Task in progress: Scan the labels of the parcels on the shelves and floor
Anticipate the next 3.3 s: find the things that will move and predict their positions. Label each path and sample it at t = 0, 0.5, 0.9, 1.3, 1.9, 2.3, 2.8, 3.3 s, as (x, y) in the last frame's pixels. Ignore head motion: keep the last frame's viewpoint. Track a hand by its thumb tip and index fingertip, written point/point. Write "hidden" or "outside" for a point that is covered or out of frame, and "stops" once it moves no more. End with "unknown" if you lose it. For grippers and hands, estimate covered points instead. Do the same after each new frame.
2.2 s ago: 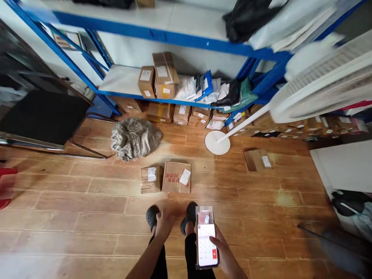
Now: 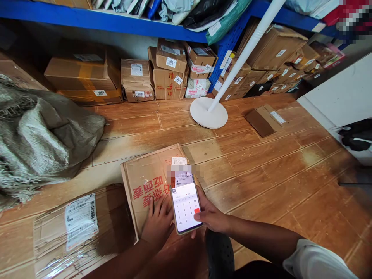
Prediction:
smartphone: (186, 201) (187, 204) (188, 210) (188, 211) (188, 211) (188, 210) (187, 211) (182, 233)
left hand: (176, 219)/(177, 203) (175, 219)/(177, 203) (175, 218)/(177, 202) (174, 220)/(176, 203) (175, 219)/(178, 202) (173, 220)/(177, 203) (175, 222)/(177, 203) (149, 235)/(147, 207)
right hand: (193, 221)/(187, 188) (195, 214)/(187, 189) (190, 238)/(189, 199) (188, 241)/(188, 199) (188, 241)/(188, 201) (192, 243)/(188, 199) (191, 236)/(187, 200) (193, 261)/(182, 220)

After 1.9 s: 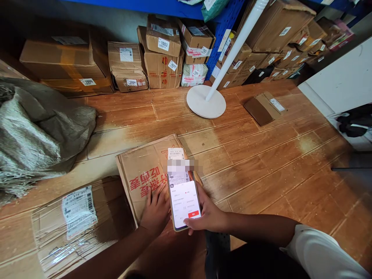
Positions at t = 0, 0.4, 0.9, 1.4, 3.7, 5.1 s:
smartphone: (184, 199) (184, 198) (183, 200) (179, 219) (179, 225) (105, 238)
small worn cardboard box with clear tape: (81, 226) (81, 226) (81, 226) (81, 226) (90, 225) (105, 212)
left hand: (173, 206)/(175, 191) (171, 207)/(174, 192) (174, 209)/(175, 192) (148, 222)/(144, 197) (65, 229)/(67, 231) (87, 225)/(95, 224)
right hand: (184, 227)/(184, 189) (187, 229)/(185, 188) (187, 222)/(183, 189) (189, 244)/(179, 207) (187, 254)/(176, 206) (104, 270)/(113, 216)

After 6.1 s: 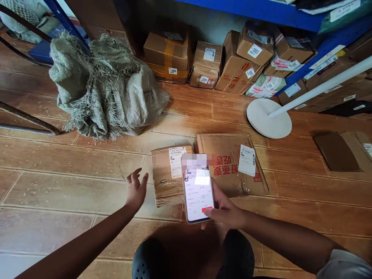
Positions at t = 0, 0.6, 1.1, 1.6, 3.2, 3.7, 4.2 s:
smartphone: (198, 191) (269, 203) hidden hidden hidden hidden hidden
left hand: (150, 175)/(144, 167) (155, 188)/(156, 182) unknown
right hand: (203, 213)/(199, 182) (292, 211)/(250, 183) unknown

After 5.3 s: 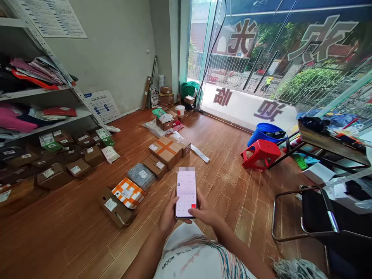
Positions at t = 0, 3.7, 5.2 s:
smartphone: (186, 194) (217, 137) (210, 155)
right hand: (189, 208)/(187, 188) (219, 134)/(216, 137) (211, 156)/(209, 155)

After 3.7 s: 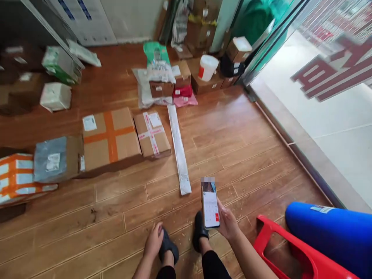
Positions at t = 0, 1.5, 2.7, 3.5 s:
smartphone: (210, 204) (187, 194) (188, 195) (186, 200)
right hand: (221, 208)/(211, 195) (188, 199)/(188, 191) (191, 203)/(188, 190) (189, 208)/(186, 194)

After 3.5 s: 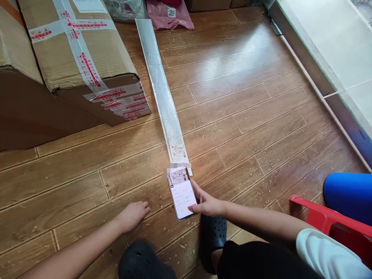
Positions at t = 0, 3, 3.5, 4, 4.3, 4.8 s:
smartphone: (182, 193) outside outside outside outside outside
left hand: (142, 212)/(146, 215) (78, 103)/(96, 104) (81, 109)/(96, 111) (77, 98)/(94, 101) (78, 91)/(97, 101) (65, 94)/(92, 108)
right hand: (190, 213)/(182, 181) outside outside outside outside unknown

